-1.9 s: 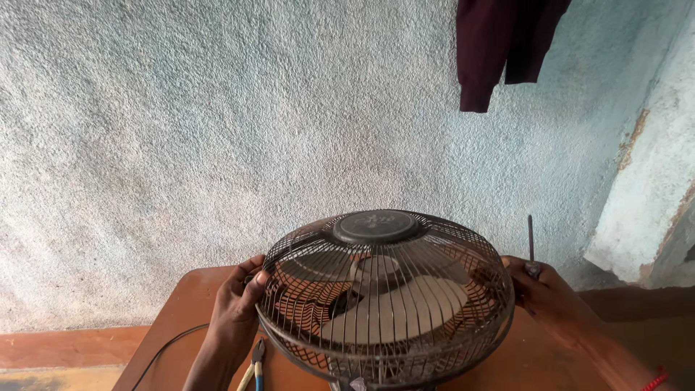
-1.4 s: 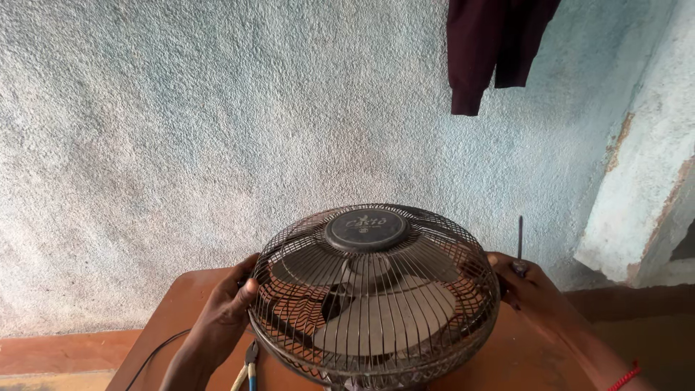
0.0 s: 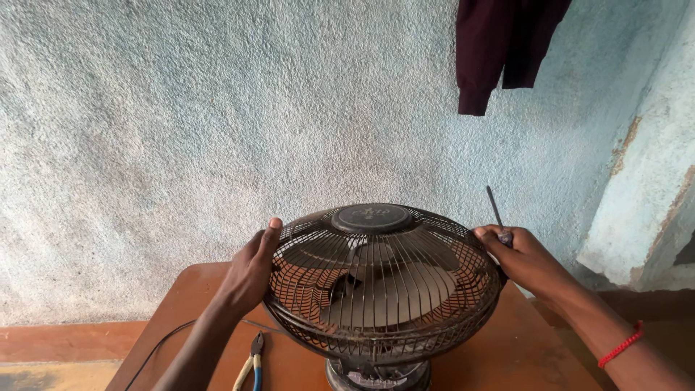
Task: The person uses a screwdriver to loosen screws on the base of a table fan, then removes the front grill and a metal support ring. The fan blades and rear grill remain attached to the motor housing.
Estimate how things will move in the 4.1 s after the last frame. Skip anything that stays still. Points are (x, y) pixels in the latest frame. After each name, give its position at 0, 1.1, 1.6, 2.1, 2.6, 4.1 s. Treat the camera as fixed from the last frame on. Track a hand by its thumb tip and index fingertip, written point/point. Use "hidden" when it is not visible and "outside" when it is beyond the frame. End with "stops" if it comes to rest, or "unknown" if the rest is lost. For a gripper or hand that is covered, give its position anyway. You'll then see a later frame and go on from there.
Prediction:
front wire fan grill: (378, 258) (339, 243) (219, 238) (50, 249) (41, 375) (141, 381)
black metal ring: (384, 286) (377, 266) stops
screwdriver with purple handle: (502, 228) (490, 185) (395, 164) (238, 200) (205, 287) (250, 340)
table fan with blades and rear grill: (380, 302) (365, 295) stops
left hand: (273, 225)/(274, 240) (216, 207)/(222, 230) (79, 214)/(95, 254) outside outside (77, 380)/(62, 377)
right hand: (477, 231)/(477, 255) (454, 188)/(441, 182) (366, 174)/(355, 156) (221, 200)/(218, 159) (200, 297)/(198, 247) (242, 339)/(240, 325)

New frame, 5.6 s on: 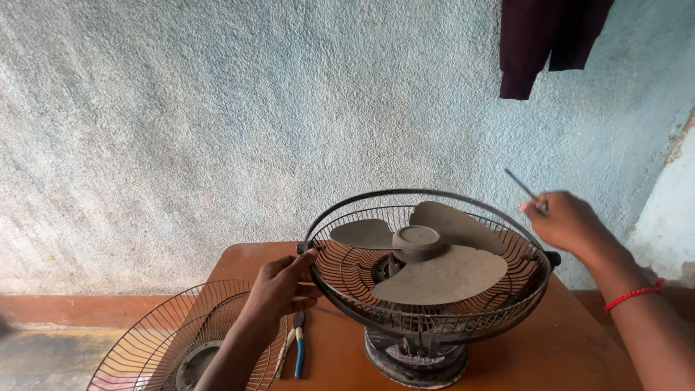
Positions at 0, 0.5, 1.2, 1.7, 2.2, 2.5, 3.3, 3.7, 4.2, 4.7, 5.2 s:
black metal ring: (426, 263) (430, 269) (494, 186) (576, 181) (562, 250) (560, 281) (562, 323) (567, 347) (596, 376) (522, 372) outside
screwdriver with purple handle: (534, 199) (532, 221) (627, 209) (664, 265) (636, 314) (649, 331) (686, 377) outside (687, 383) (648, 363) (604, 379)
left hand: (310, 252)/(314, 274) (312, 255)/(306, 266) (368, 204)/(366, 180) (409, 236)/(409, 220) (388, 244)/(389, 224) (349, 241)/(343, 221) (293, 272)/(299, 266) (400, 383)/(402, 369) outside outside outside
right hand: (520, 204)/(534, 221) (519, 226)/(532, 238) (612, 198)/(597, 207) (647, 251)/(632, 254) (629, 307)/(615, 311) (633, 323)/(622, 331) (663, 367)/(660, 378) outside outside (648, 325)/(640, 348) (578, 380)/(565, 390)

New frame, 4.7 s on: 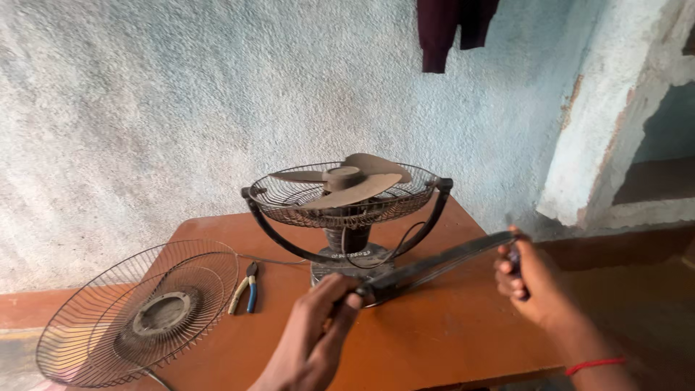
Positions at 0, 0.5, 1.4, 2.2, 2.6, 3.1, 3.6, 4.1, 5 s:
black metal ring: (424, 269) (341, 297) (332, 320) (337, 317) (350, 322) (350, 319) (349, 319) (348, 323) (341, 281)
screwdriver with purple handle: (515, 258) (472, 259) (406, 326) (419, 316) (414, 348) (415, 359) (417, 356) (420, 361) (390, 269)
left hand: (356, 296)/(360, 300) (305, 314)/(304, 315) (364, 347)/(357, 321) (327, 332)/(327, 313) (350, 342)/(348, 333) (352, 339)/(348, 326) (360, 348)/(348, 319) (358, 346)/(352, 327) (345, 269)/(344, 251)
right hand: (514, 232)/(510, 249) (455, 262)/(450, 273) (385, 344)/(382, 315) (397, 325)/(391, 298) (392, 345)/(375, 309) (393, 335)/(376, 302) (399, 333)/(379, 307) (398, 333)/(381, 309) (372, 264)/(361, 246)

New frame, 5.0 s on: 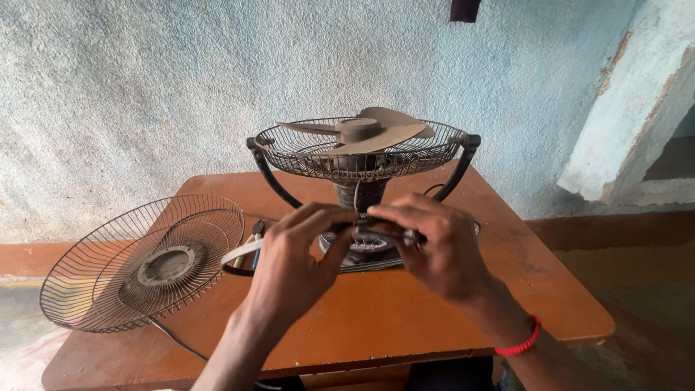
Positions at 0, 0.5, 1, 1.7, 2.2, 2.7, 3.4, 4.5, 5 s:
black metal ring: (350, 245) (347, 227) (347, 226) (348, 225) (352, 227) (357, 224) (365, 214) (352, 228) (346, 230)
screwdriver with purple handle: (404, 235) (386, 186) (391, 179) (397, 176) (403, 166) (409, 164) (436, 156) (396, 174) (411, 174)
left hand: (354, 233)/(354, 214) (340, 189)/(342, 178) (344, 183)/(343, 168) (348, 176)/(351, 166) (353, 171)/(357, 161) (290, 164)/(294, 163) (249, 301)/(253, 291) (355, 187)/(355, 144) (341, 191)/(345, 167)
right hand: (384, 229)/(373, 209) (367, 189)/(363, 173) (369, 181)/(367, 164) (373, 181)/(372, 160) (379, 174)/(375, 152) (394, 175)/(388, 153) (417, 163)/(410, 144) (384, 185)/(371, 166) (388, 186)/(382, 166)

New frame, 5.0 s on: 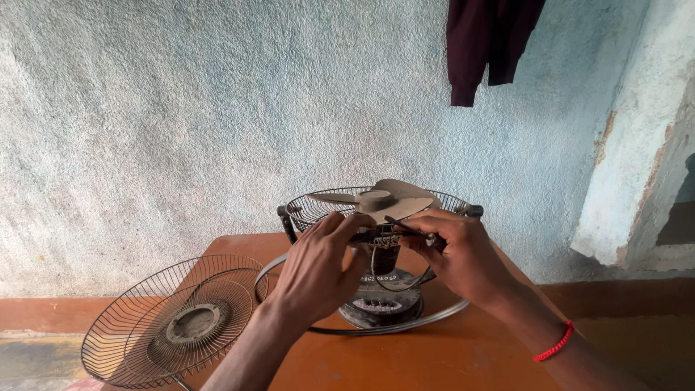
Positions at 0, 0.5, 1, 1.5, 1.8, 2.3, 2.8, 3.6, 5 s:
black metal ring: (367, 282) (369, 283) (369, 281) (363, 290) (363, 287) (363, 283) (381, 276) (407, 276) (474, 257)
screwdriver with purple handle: (424, 235) (418, 242) (413, 244) (412, 257) (409, 249) (440, 228) (484, 222) (479, 234) (525, 231)
left hand: (363, 248)/(366, 227) (374, 246)/(371, 239) (359, 246)/(365, 243) (359, 257)/(365, 257) (362, 252)/(365, 247) (394, 238)/(394, 235) (429, 229)/(427, 232) (411, 229)/(411, 235) (417, 283)/(436, 256)
right hand: (404, 245)/(398, 227) (392, 250)/(391, 233) (386, 256)/(388, 241) (385, 268)/(386, 254) (385, 264)/(387, 249) (414, 245)/(405, 231) (448, 238)/(439, 228) (437, 245)/(432, 228) (490, 245)/(488, 220)

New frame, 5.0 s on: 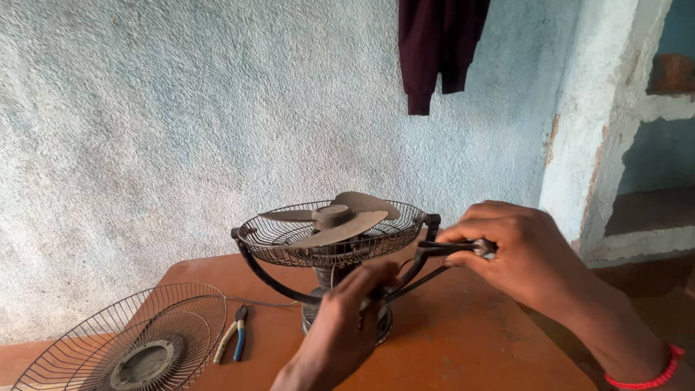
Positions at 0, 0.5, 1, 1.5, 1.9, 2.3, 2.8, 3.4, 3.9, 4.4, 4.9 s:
black metal ring: (429, 274) (497, 276) (480, 298) (447, 293) (447, 293) (443, 291) (454, 302) stops
screwdriver with purple handle: (471, 247) (581, 253) (530, 329) (454, 336) (440, 342) (418, 330) (371, 361) (379, 363) stops
left hand: (376, 304)/(394, 274) (437, 373)/(444, 350) (411, 350)/(411, 338) (396, 350)/(402, 325) (384, 350)/(387, 329) (374, 352)/(375, 336) (308, 309)/(314, 329) (266, 203)/(254, 204) (276, 228)/(254, 220) (272, 260)/(240, 239) (283, 278)/(243, 250)
right hand: (444, 260)/(440, 234) (548, 277)/(560, 260) (515, 342)/(519, 328) (458, 344)/(451, 332) (448, 347)/(441, 340) (433, 334)/(424, 325) (381, 368)/(375, 349) (423, 190)/(432, 208) (406, 206)/(434, 193) (410, 222)/(430, 216) (414, 233)/(432, 201)

